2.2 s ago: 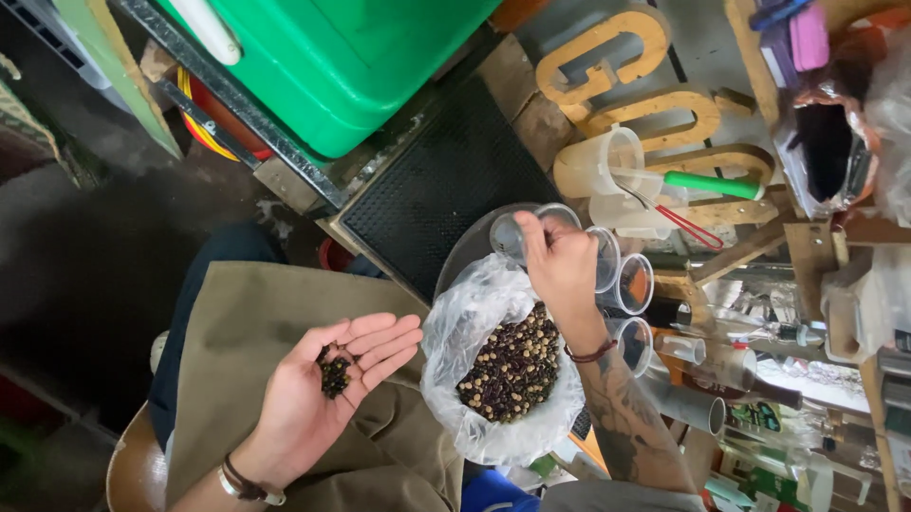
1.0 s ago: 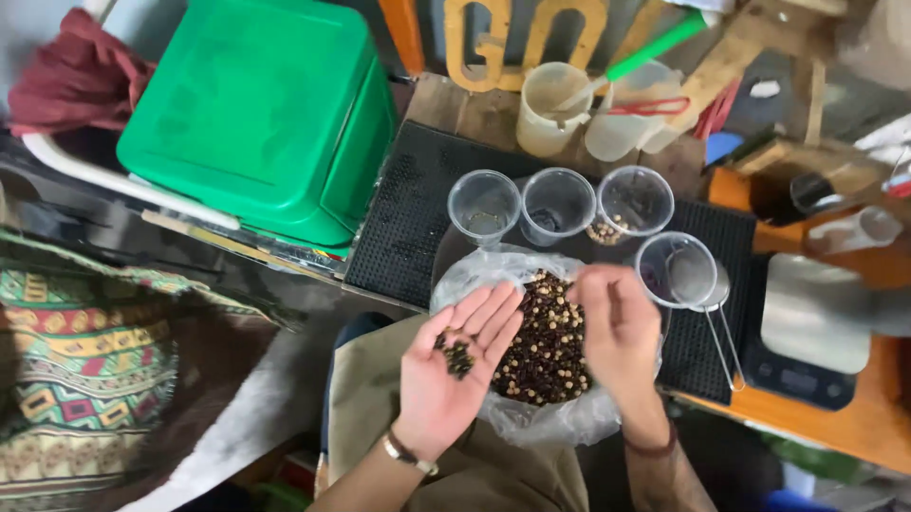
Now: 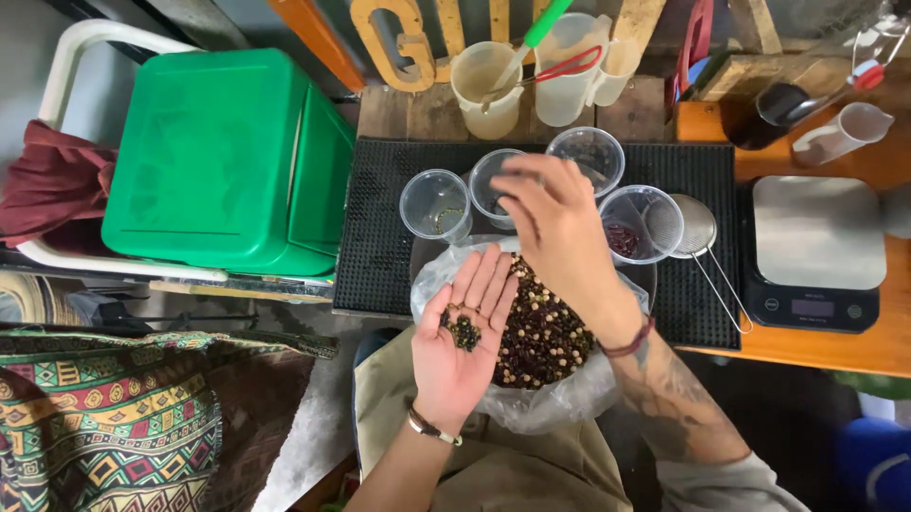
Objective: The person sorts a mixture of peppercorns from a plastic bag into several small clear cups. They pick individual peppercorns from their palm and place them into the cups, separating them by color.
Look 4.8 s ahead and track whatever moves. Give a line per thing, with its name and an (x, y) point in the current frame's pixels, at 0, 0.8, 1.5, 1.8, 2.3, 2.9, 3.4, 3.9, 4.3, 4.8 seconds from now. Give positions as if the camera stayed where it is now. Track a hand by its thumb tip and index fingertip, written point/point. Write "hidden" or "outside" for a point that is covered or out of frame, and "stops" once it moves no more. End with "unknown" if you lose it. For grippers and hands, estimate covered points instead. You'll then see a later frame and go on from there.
handful of dark and green peppercorns: (463, 333) (511, 351) (498, 360) (491, 360) (481, 360) (397, 394) (393, 404) (395, 391) (403, 371) (432, 359)
left hand: (450, 289)/(477, 251) (501, 292)/(556, 273) (489, 304)/(537, 281) (488, 307)/(527, 279) (476, 312)/(515, 287) (383, 353)/(414, 325) (378, 357)/(419, 331) (377, 344)/(421, 316) (384, 321)/(427, 289) (405, 308)/(459, 269)
right hand: (503, 194)/(495, 186) (553, 281)/(487, 288) (536, 291)/(476, 292) (530, 295)/(473, 293) (526, 292)/(477, 290) (544, 215)/(475, 215) (449, 164)/(403, 153) (473, 157)/(401, 157) (486, 283)/(423, 280) (410, 340)/(405, 330)

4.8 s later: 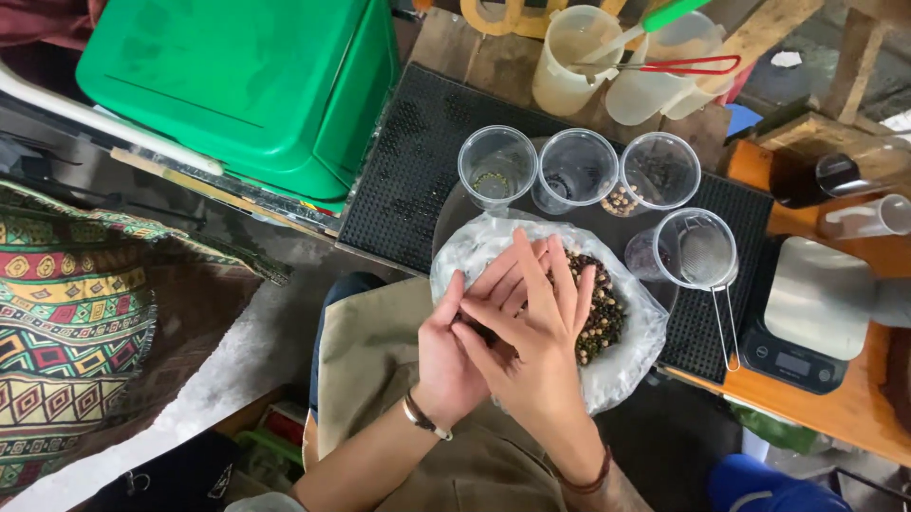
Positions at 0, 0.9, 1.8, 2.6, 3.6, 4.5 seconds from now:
handful of dark and green peppercorns: (478, 329) (497, 332) (485, 326) (489, 333) (486, 331) (468, 324)
left hand: (464, 268)/(530, 243) (476, 272)/(543, 253) (474, 280)/(526, 236) (477, 290)/(531, 247) (488, 283)/(534, 247) (470, 273)/(508, 235)
right hand: (471, 305)/(457, 292) (479, 313)/(470, 318) (518, 301)/(502, 287) (497, 317)/(488, 308) (601, 262)/(586, 266) (479, 308)/(473, 300)

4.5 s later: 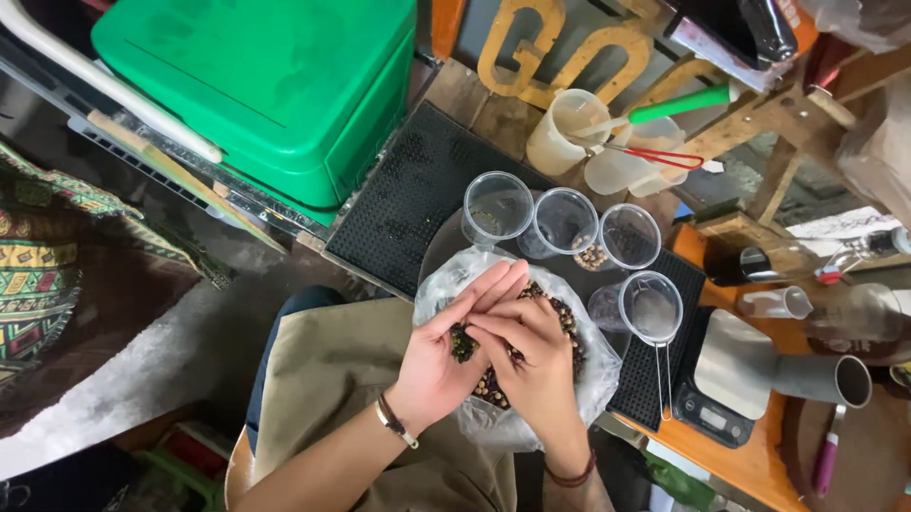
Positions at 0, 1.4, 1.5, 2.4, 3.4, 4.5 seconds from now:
left hand: (470, 295)/(508, 266) (461, 291)/(507, 273) (463, 291)/(507, 273) (469, 300)/(515, 286) (465, 295)/(512, 275) (468, 301)/(505, 268)
right hand: (474, 328)/(471, 320) (454, 337)/(451, 330) (454, 335)/(450, 330) (606, 228)/(594, 220) (463, 335)/(460, 320) (464, 329)/(457, 320)

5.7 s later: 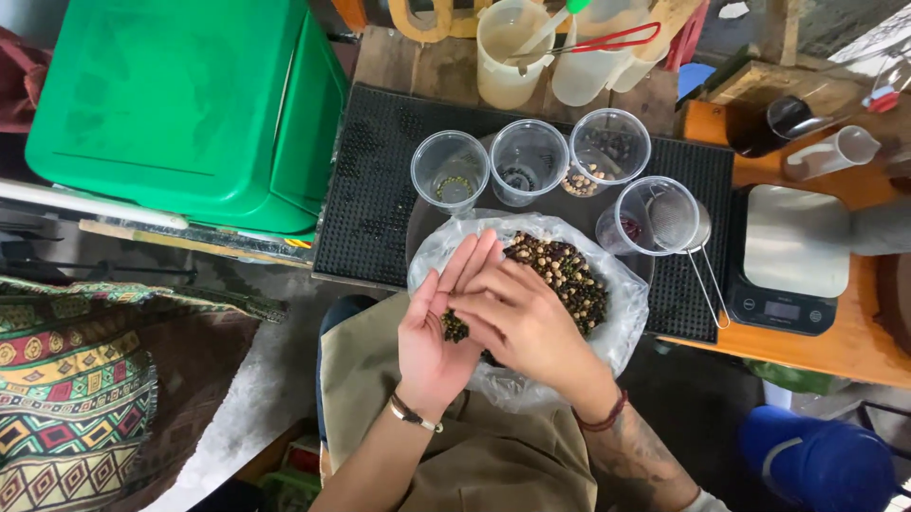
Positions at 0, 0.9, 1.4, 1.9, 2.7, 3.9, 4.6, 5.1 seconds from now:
handful of dark and green peppercorns: (454, 327) (479, 335) (438, 366) (431, 344) (450, 340) (443, 340) stops
left hand: (434, 274)/(473, 236) (460, 270)/(512, 234) (420, 306)/(468, 271) (408, 291)/(454, 255) (432, 276)/(484, 244) (431, 281)/(479, 255) (413, 275)/(460, 240) (424, 280)/(471, 247)
right hand: (455, 311)/(449, 304) (535, 272)/(466, 258) (574, 169)/(486, 136) (477, 216)/(442, 192) (456, 325)/(438, 327) (561, 151)/(544, 144) (459, 332)/(448, 317) (452, 337)/(445, 324)

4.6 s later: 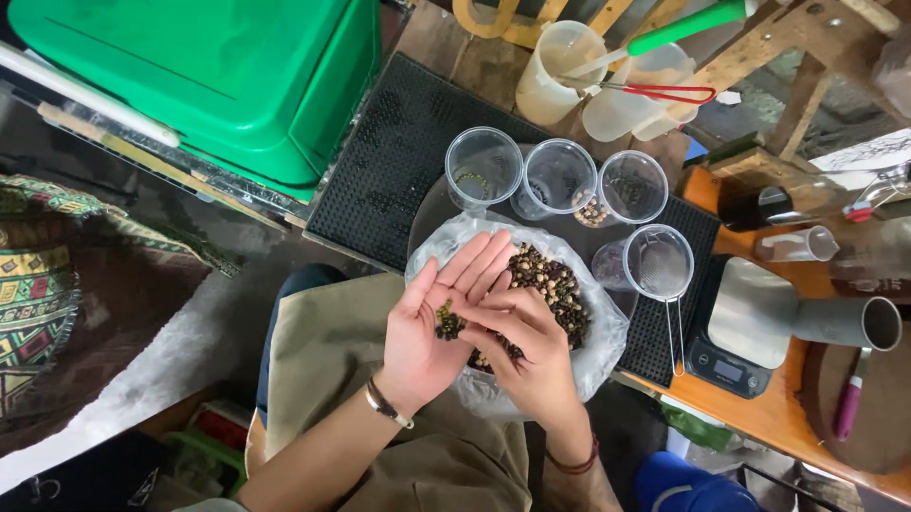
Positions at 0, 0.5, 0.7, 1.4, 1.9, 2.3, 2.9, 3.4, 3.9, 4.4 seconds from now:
handful of dark and green peppercorns: (448, 323) (449, 328) (450, 328) (446, 325) (444, 327) (458, 342) (462, 339) (458, 332) (485, 218) (483, 203)
left hand: (436, 261)/(490, 238) (444, 268)/(497, 247) (443, 269)/(496, 247) (438, 267)/(484, 241) (432, 265)/(483, 238) (454, 271)/(508, 250) (454, 274)/(508, 251) (446, 269)/(500, 245) (462, 148)/(523, 116) (456, 138)/(504, 103)
right hand: (465, 328)/(460, 310) (458, 331)/(455, 317) (457, 328)/(455, 321) (613, 215)/(621, 215) (522, 276)/(515, 269) (445, 324)/(455, 297) (482, 303)/(483, 289) (507, 299)/(503, 289) (577, 302)/(567, 308) (578, 306)/(568, 306)

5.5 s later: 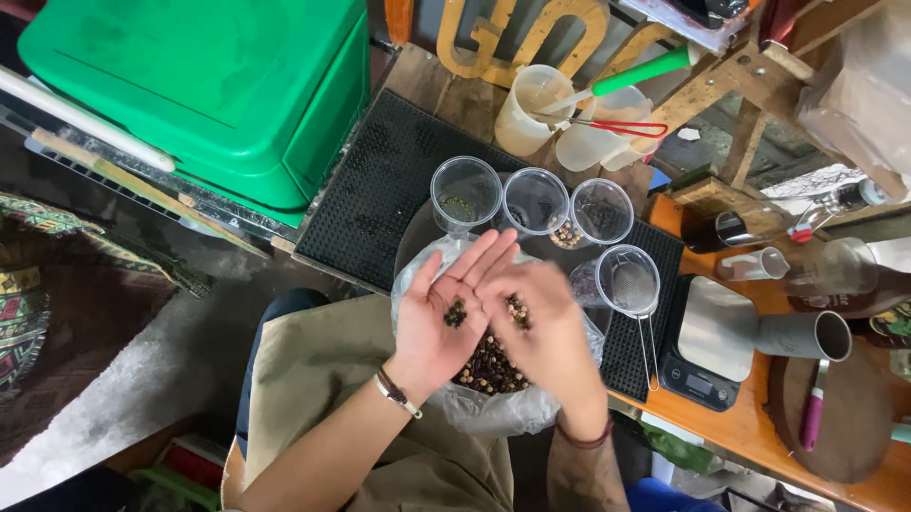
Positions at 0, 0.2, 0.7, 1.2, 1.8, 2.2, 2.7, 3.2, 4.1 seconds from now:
handful of dark and green peppercorns: (455, 313) (446, 309) (456, 318) (454, 321) (454, 324) (444, 327) (442, 351) (437, 341) (434, 332)
left hand: (434, 254)/(492, 231) (426, 248)/(480, 223) (438, 255)/(499, 238) (434, 255)/(499, 238) (428, 256)/(499, 243) (420, 262)/(485, 246) (429, 282)/(492, 274) (417, 276)/(481, 259) (406, 264)/(469, 245)
right hand: (493, 294)/(488, 286) (555, 230)/(554, 219) (464, 311)/(449, 295) (465, 304)/(453, 303) (456, 314)/(465, 310) (518, 198)/(506, 199) (488, 167)/(481, 160) (542, 224)/(533, 212) (480, 216)/(472, 201)

